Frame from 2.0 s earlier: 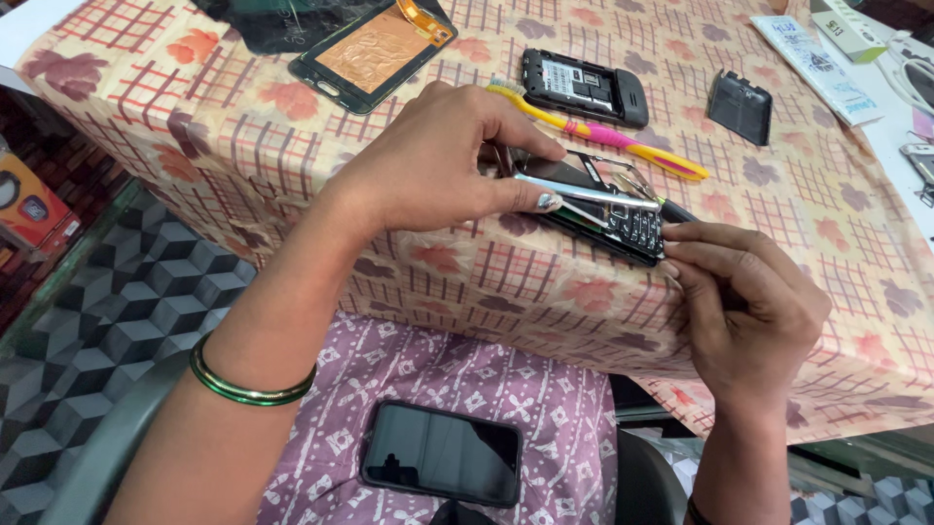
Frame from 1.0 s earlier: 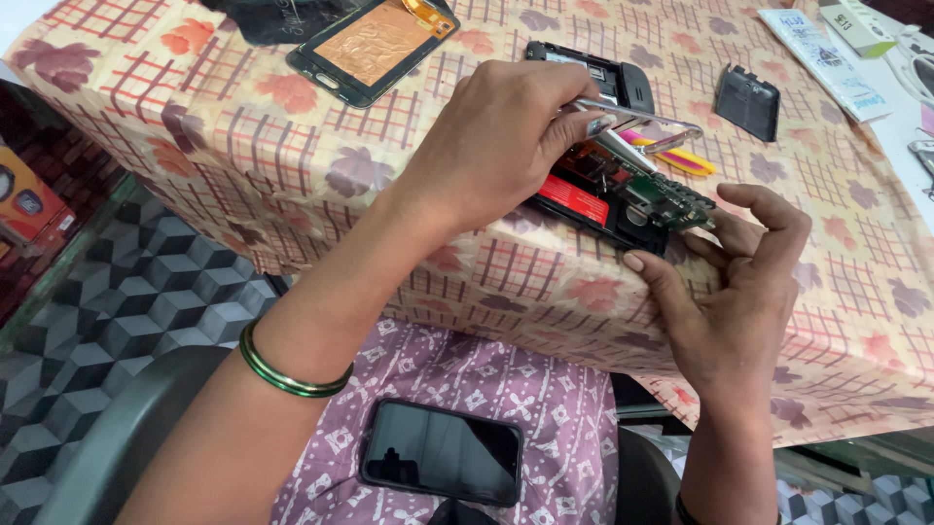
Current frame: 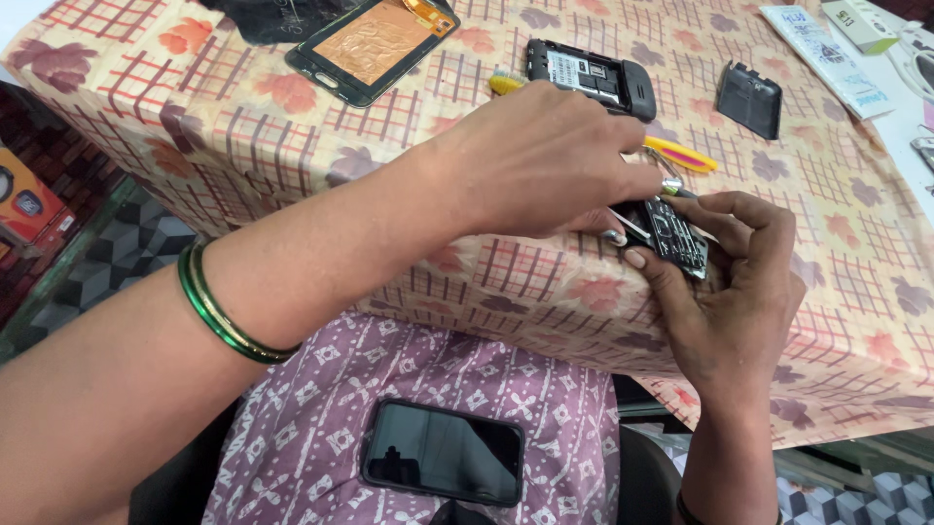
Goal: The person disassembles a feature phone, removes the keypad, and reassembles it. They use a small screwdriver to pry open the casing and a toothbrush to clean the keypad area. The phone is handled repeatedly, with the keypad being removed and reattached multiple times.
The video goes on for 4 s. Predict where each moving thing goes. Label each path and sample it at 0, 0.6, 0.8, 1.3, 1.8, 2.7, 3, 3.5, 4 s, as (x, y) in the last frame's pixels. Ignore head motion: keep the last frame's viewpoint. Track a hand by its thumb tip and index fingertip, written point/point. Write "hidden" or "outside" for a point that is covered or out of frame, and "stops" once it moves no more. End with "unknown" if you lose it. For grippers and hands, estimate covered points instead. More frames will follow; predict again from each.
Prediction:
silver-rimmed phone front cover: hidden hidden (672, 161) (671, 116) (663, 129) (523, 258) (524, 269) (540, 211) (532, 157)
black phone keypad: (674, 233) (686, 226) (703, 231) (709, 179) (717, 189) hidden hidden hidden (594, 298)
black feature phone body with circuit board: (639, 230) (638, 227) (662, 227) (667, 218) (645, 289) hidden hidden hidden hidden
left hand: (607, 222)/(623, 183) (624, 213)/(653, 183) (638, 183)/(634, 169) (638, 149)/(665, 118) (625, 185)/(675, 143) (570, 315)/(596, 288) (556, 314)/(583, 289) (563, 270)/(596, 248) (558, 213)/(593, 188)
right hand: (630, 247)/(717, 207) (637, 251)/(740, 198) (647, 248)/(759, 191) (657, 274)/(782, 221) (651, 371)/(722, 337) (629, 366)/(657, 325) (634, 359)/(656, 319) (640, 348)/(654, 311) (646, 339)/(653, 304)

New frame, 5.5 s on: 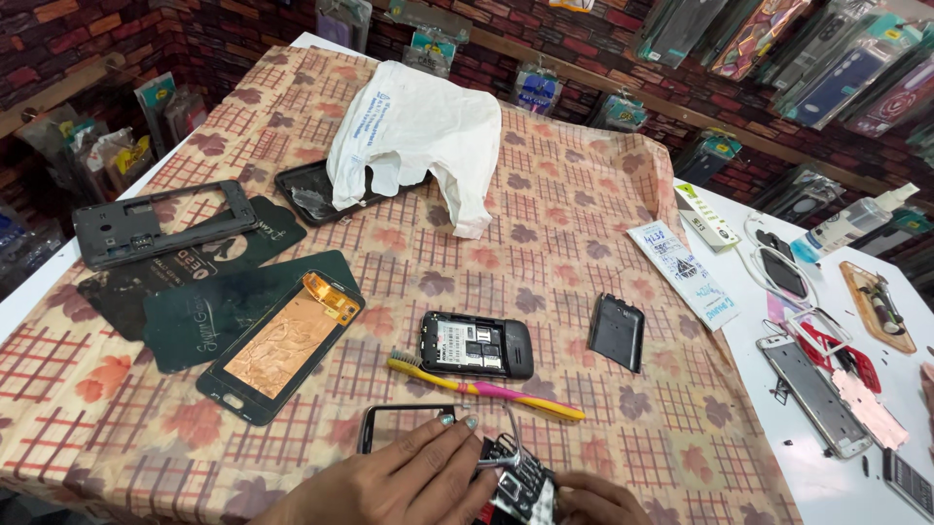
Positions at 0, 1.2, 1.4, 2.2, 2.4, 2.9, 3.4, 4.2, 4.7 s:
silver-rimmed phone front cover: (438, 433) (448, 455) (449, 453) (457, 451) (453, 450) (447, 440) (445, 443) (443, 426) (447, 444)
black phone keypad: (522, 486) (505, 480) (508, 481) (508, 470) (513, 472) (533, 466) (527, 478) (515, 449) (518, 472)
black feature phone body with circuit board: (499, 499) (476, 478) (476, 478) (482, 481) (482, 480) (479, 473) (481, 468) (479, 442) (481, 461)
left hand: (458, 491)/(483, 465) (429, 502)/(460, 423) (432, 500)/(460, 417) (437, 500)/(455, 412) (439, 496)/(459, 410) (442, 494)/(451, 405) (436, 490)/(449, 404) (434, 474)/(450, 394) (436, 490)/(454, 412)
right hand: (575, 496)/(565, 485) (556, 502)/(553, 484) (556, 500)/(553, 477) (535, 495)/(528, 476) (528, 492)/(526, 465) (537, 501)/(550, 465) (537, 500)/(530, 444) (522, 485)/(539, 446) (519, 508)/(534, 469)

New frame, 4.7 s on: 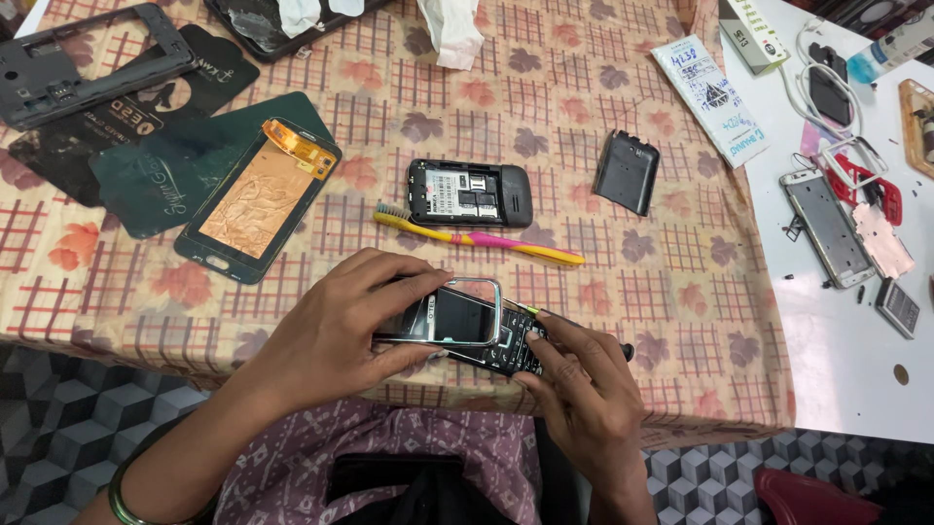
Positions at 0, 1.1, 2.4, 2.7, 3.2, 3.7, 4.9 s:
silver-rimmed phone front cover: (438, 314) (491, 326) (492, 338) (492, 339) (489, 342) (492, 345) (488, 329)
black feature phone body with circuit board: (476, 331) (486, 347) (492, 345) (492, 346) (491, 347) (493, 351) (490, 336)
left hand: (428, 359)/(444, 280) (471, 373)/(495, 289) (474, 386)/(507, 311) (479, 384)/(510, 325) (480, 395)/(508, 338) (479, 380)/(500, 319) (472, 367)/(490, 307)
right hand: (517, 373)/(534, 337) (548, 381)/(571, 349) (543, 381)/(564, 356) (541, 384)/(563, 356) (519, 389)/(551, 336) (524, 399)/(552, 344) (544, 375)/(549, 361)

